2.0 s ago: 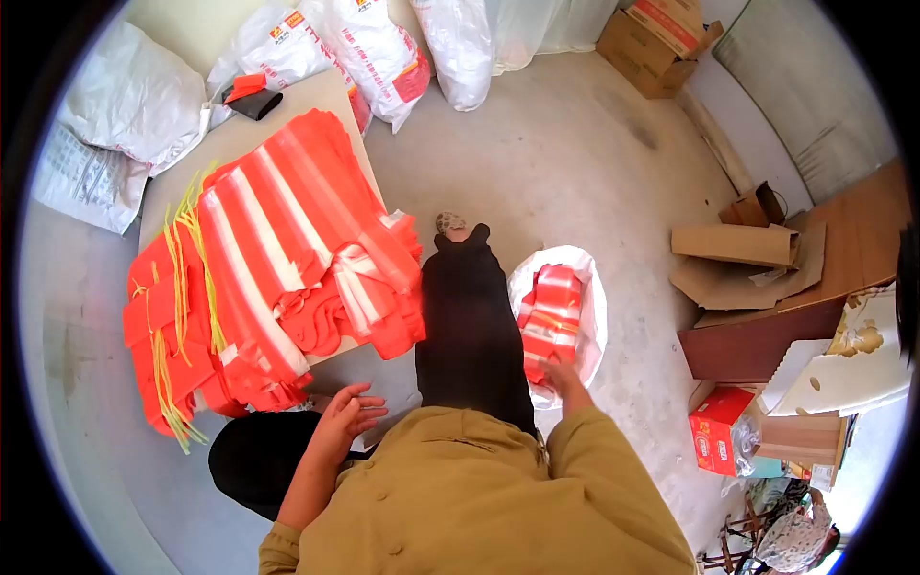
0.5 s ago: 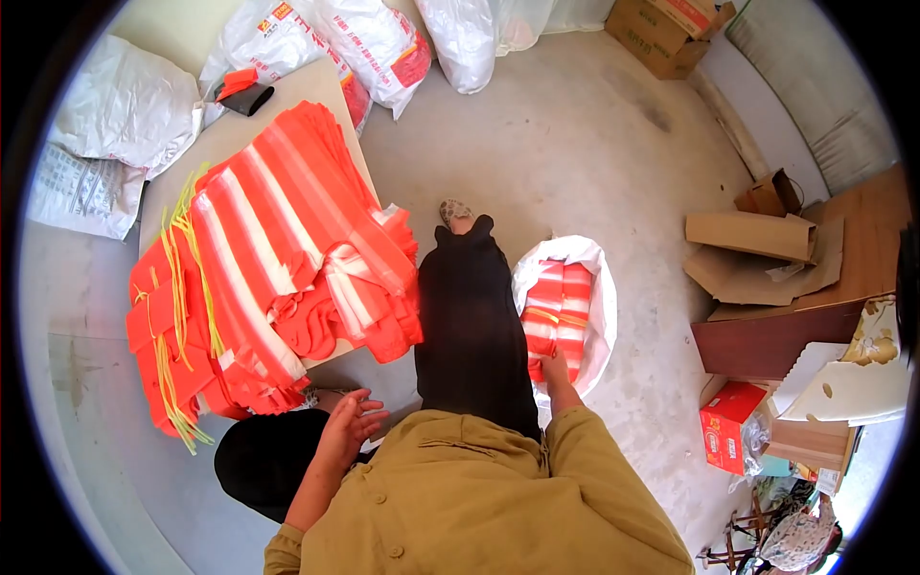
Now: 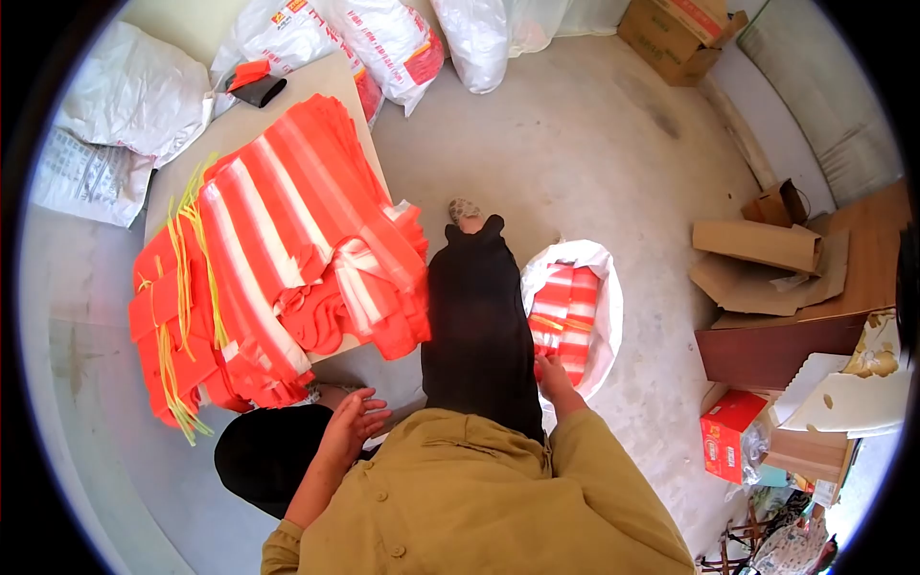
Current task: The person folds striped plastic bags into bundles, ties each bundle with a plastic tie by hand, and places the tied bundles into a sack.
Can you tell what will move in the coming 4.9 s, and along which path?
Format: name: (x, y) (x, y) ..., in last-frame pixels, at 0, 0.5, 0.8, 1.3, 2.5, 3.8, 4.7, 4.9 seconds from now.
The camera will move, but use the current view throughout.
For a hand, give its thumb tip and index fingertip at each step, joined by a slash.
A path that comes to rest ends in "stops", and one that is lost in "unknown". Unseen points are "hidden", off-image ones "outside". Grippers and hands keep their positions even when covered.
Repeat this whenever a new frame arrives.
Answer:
left hand: (354, 396)/(370, 392) (357, 395)/(373, 391) (356, 394)/(373, 391) (356, 395)/(373, 392) (325, 410)/(335, 412) (231, 351)/(234, 332) (222, 291)/(219, 279) (235, 307)/(218, 284)
right hand: (533, 370)/(533, 356) (531, 357)/(532, 356) (528, 370)/(527, 366) (559, 351)/(559, 341) (414, 255)/(410, 242) (293, 272)/(296, 264) (305, 245)/(304, 242) (305, 246)/(306, 240)

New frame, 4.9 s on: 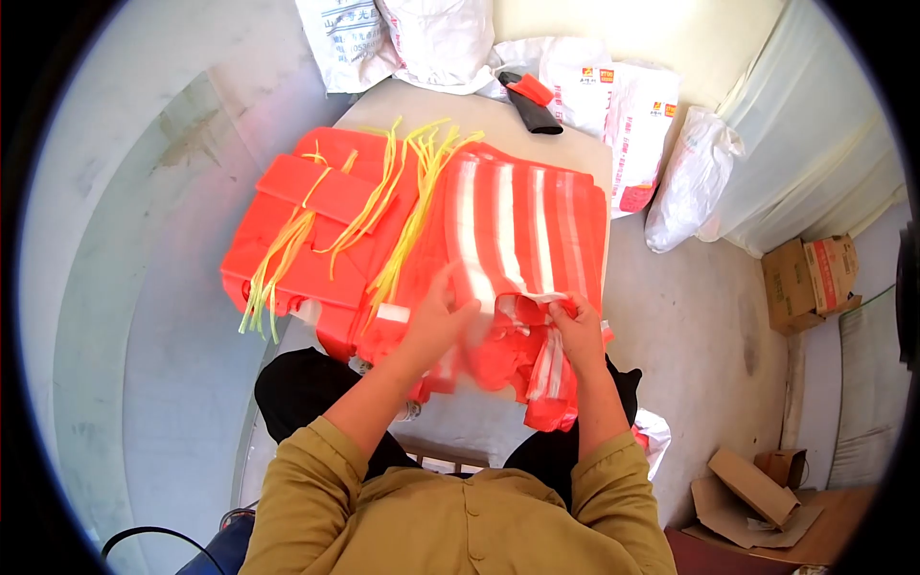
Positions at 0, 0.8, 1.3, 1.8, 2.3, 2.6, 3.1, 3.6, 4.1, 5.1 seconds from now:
bunch of red-and-white striped plastic bags: (520, 252) (517, 256) (516, 264) (517, 263) (516, 261) (515, 261) (514, 271) (518, 275) (517, 272) (502, 284)
left hand: (475, 304)/(458, 263) (456, 286)/(462, 288) (462, 352)/(464, 358) (431, 349)/(443, 360) (409, 345)/(421, 378) (403, 349)/(418, 377) (429, 356)/(445, 358) (451, 381)/(456, 379) (445, 344)/(452, 341) (406, 361)/(403, 346)
right hand: (551, 305)/(550, 299) (542, 304)/(543, 300) (536, 324)/(539, 317) (475, 316)/(480, 276) (453, 324)/(457, 270) (448, 304)/(463, 265) (487, 344)/(482, 320) (460, 367)/(465, 345) (514, 370)/(518, 335) (506, 372)/(498, 360)

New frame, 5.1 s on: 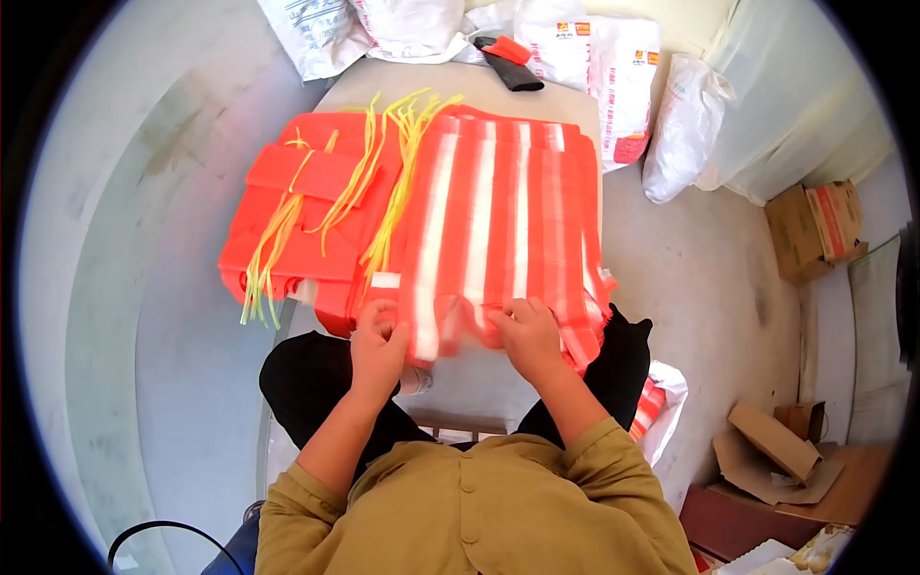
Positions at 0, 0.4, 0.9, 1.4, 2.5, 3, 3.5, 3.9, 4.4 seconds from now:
bunch of red-and-white striped plastic bags: (496, 241) (510, 234) (513, 221) (512, 224) (513, 228) (508, 219) stops
left hand: (401, 325)/(397, 311) (496, 265)/(491, 266) (468, 304)/(486, 287) (484, 303)/(494, 294) (484, 299)/(493, 291) (479, 313)/(497, 303) (485, 316)/(502, 306) (492, 319)/(507, 299) (496, 303)/(499, 290)
right hand: (506, 327)/(495, 315) (502, 333)/(497, 322) (504, 320)/(501, 309) (591, 294)/(601, 274) (570, 352)/(576, 323) (549, 287)/(540, 279) (534, 287)/(523, 274) (512, 278)/(508, 267) (516, 280)/(510, 266)

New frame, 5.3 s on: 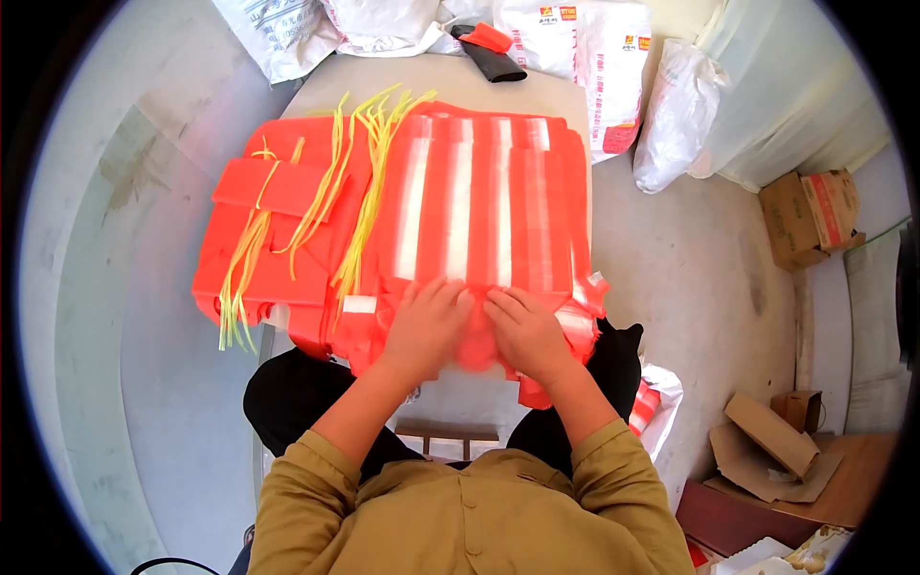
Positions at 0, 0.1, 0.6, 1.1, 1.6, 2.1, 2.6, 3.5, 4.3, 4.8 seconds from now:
bunch of red-and-white striped plastic bags: (482, 226) (481, 228) (481, 231) (470, 279) (470, 265) (481, 266) (487, 265) (490, 285) (489, 320) (487, 299)
left hand: (456, 320)/(467, 297) (454, 314)/(467, 293) (432, 305)/(442, 276) (418, 340)/(411, 320) (402, 294)/(391, 299) (407, 297)/(391, 271) (405, 313)/(412, 286) (427, 285)/(415, 250) (441, 317)/(438, 304) (463, 332)/(474, 289)
right hand: (500, 324)/(489, 303) (500, 322)/(488, 301) (508, 313)/(496, 293) (511, 323)/(513, 320) (518, 285)/(523, 273) (539, 334)/(526, 306) (543, 325)/(532, 304) (537, 316)/(546, 290) (527, 323)/(532, 319) (501, 327)/(491, 293)

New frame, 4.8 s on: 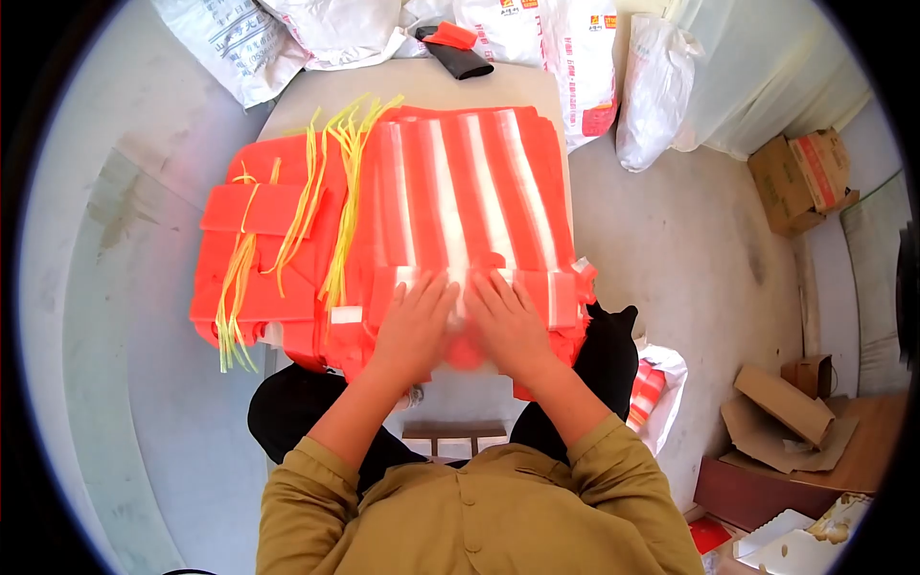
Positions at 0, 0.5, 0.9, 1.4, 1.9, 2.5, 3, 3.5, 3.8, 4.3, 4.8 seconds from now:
bunch of red-and-white striped plastic bags: (467, 296) (474, 294) (496, 280) (447, 295) (450, 308) (451, 319) (454, 329) (456, 330) (445, 333) (461, 298) (470, 293)
yellow plastic tie: hidden hidden hidden hidden hidden hidden hidden (331, 249) (374, 285) (392, 299) (432, 304)
left hand: (448, 331)/(453, 288) (412, 314)/(427, 285) (442, 340)/(451, 324) (445, 362)/(448, 342) (449, 380)/(447, 353) (469, 407)/(415, 353) (338, 299)/(336, 298) (329, 305)/(328, 307) (440, 395)/(438, 381) (453, 354)/(456, 334) (449, 341)/(435, 305)
right hand: (485, 323)/(470, 290) (545, 313)/(527, 292) (543, 306)/(543, 283) (434, 382)/(414, 346) (448, 256)/(456, 217) (447, 388)/(483, 330) (456, 395)/(486, 335) (462, 383)/(457, 355) (445, 385)/(432, 367) (480, 338)/(478, 321) (538, 284)/(534, 272)

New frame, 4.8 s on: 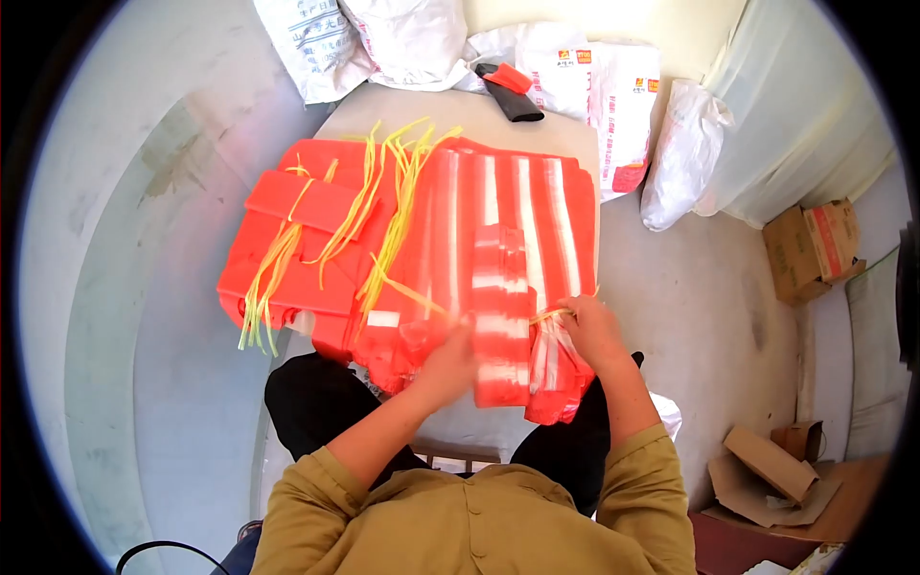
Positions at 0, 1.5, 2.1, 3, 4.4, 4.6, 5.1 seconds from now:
bunch of red-and-white striped plastic bags: (502, 316) (522, 311) (527, 315) (523, 314) (531, 325) stops
yellow plastic tie: (467, 321) (536, 298) (537, 303) (531, 307) (542, 312) (544, 304) (546, 326)
left hand: (476, 357)/(467, 323) (526, 301)/(532, 295) (544, 309)/(538, 311) (497, 290)/(488, 305) (539, 323)/(532, 322) stops
right hand: (565, 316)/(562, 306) (536, 296)/(532, 290) (553, 310)/(550, 295) (579, 309)/(579, 317) (549, 327)/(549, 326) (550, 326)/(549, 314) (545, 332)/(548, 317)

